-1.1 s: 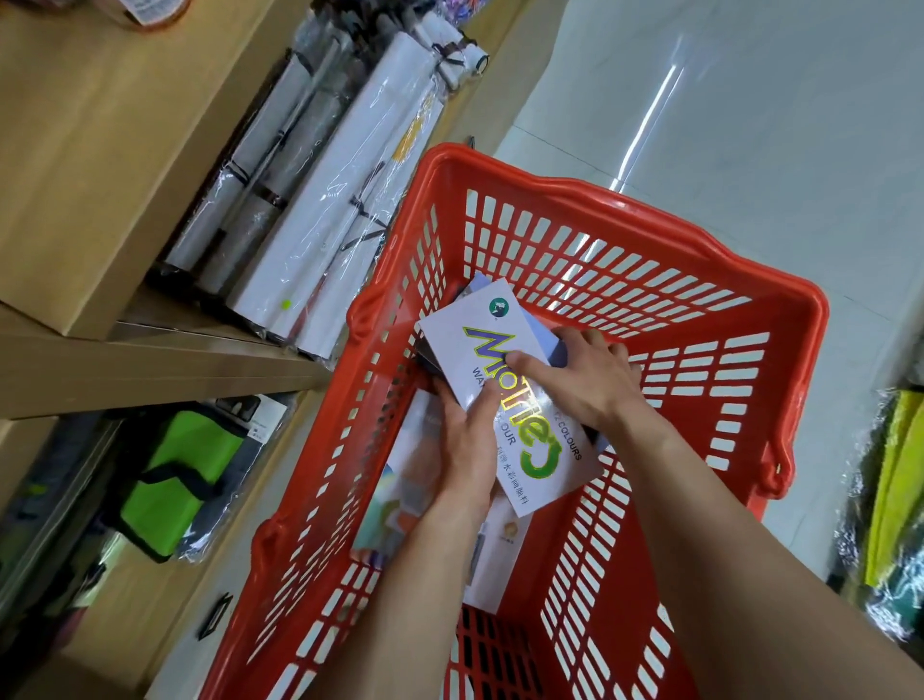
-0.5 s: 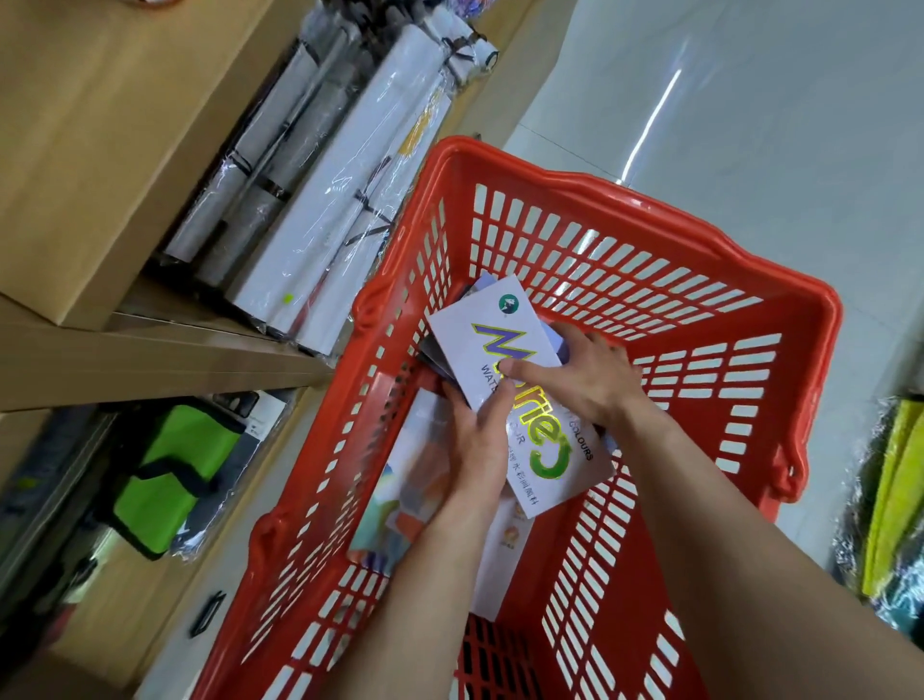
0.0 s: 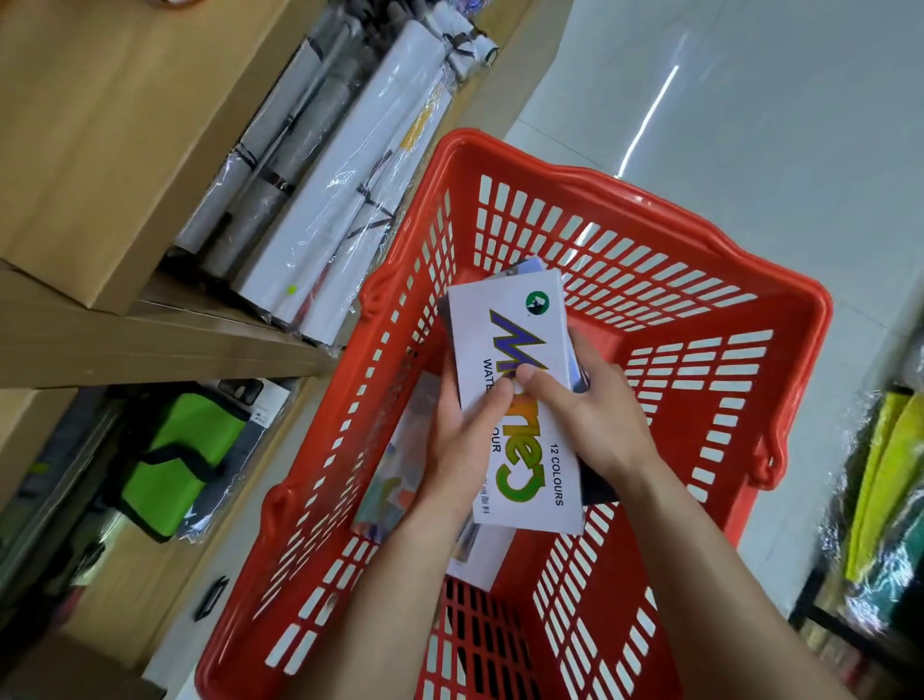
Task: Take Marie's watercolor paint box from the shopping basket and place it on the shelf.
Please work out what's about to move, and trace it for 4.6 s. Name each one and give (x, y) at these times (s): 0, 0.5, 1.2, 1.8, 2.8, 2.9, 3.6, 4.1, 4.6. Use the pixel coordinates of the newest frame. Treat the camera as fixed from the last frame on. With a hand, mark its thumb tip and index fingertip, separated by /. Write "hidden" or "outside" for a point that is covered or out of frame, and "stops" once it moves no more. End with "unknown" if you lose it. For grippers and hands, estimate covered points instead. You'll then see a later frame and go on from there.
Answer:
stack of paint boxes with white Marie's watercolor box on top: (515, 400) (527, 445) hidden hidden hidden hidden hidden hidden hidden
left hand: (508, 384)/(489, 349) (517, 431)/(512, 397) outside/(393, 620) unknown
right hand: (523, 368)/(531, 335) (541, 421)/(543, 381) unknown

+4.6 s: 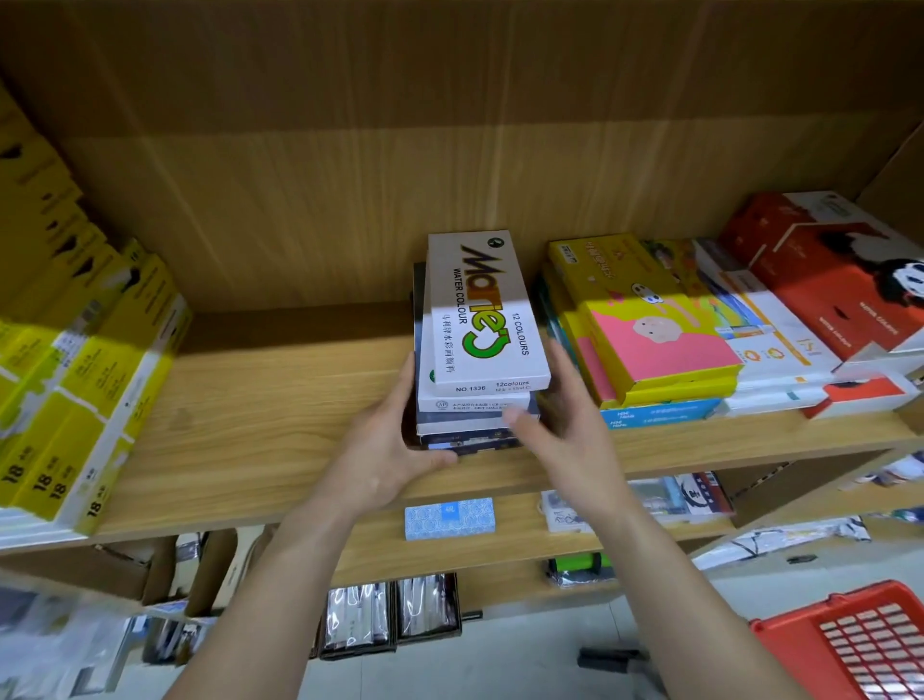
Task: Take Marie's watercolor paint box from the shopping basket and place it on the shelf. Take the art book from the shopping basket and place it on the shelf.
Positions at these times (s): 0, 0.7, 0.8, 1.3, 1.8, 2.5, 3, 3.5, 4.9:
stack of paint boxes with white Marie's watercolor box on top: (481, 319) (487, 319) (485, 320) (489, 317) (542, 317) stops
art book with colorful abstract cover: hidden hidden hidden hidden outside outside outside outside (713, 613)
left hand: (456, 459)/(417, 340) (470, 408)/(428, 332) (475, 412)/(444, 338) (488, 417)/(433, 335) (547, 411)/(479, 335) (819, 662)/(798, 609) (782, 662)/(762, 606) (760, 632)/(762, 614) outside/(610, 653)
right hand: (501, 413)/(529, 348) (526, 381)/(548, 328) (528, 377)/(545, 323) (536, 377)/(549, 329) (609, 455)/(631, 425) (922, 689)/outside outside outside outside

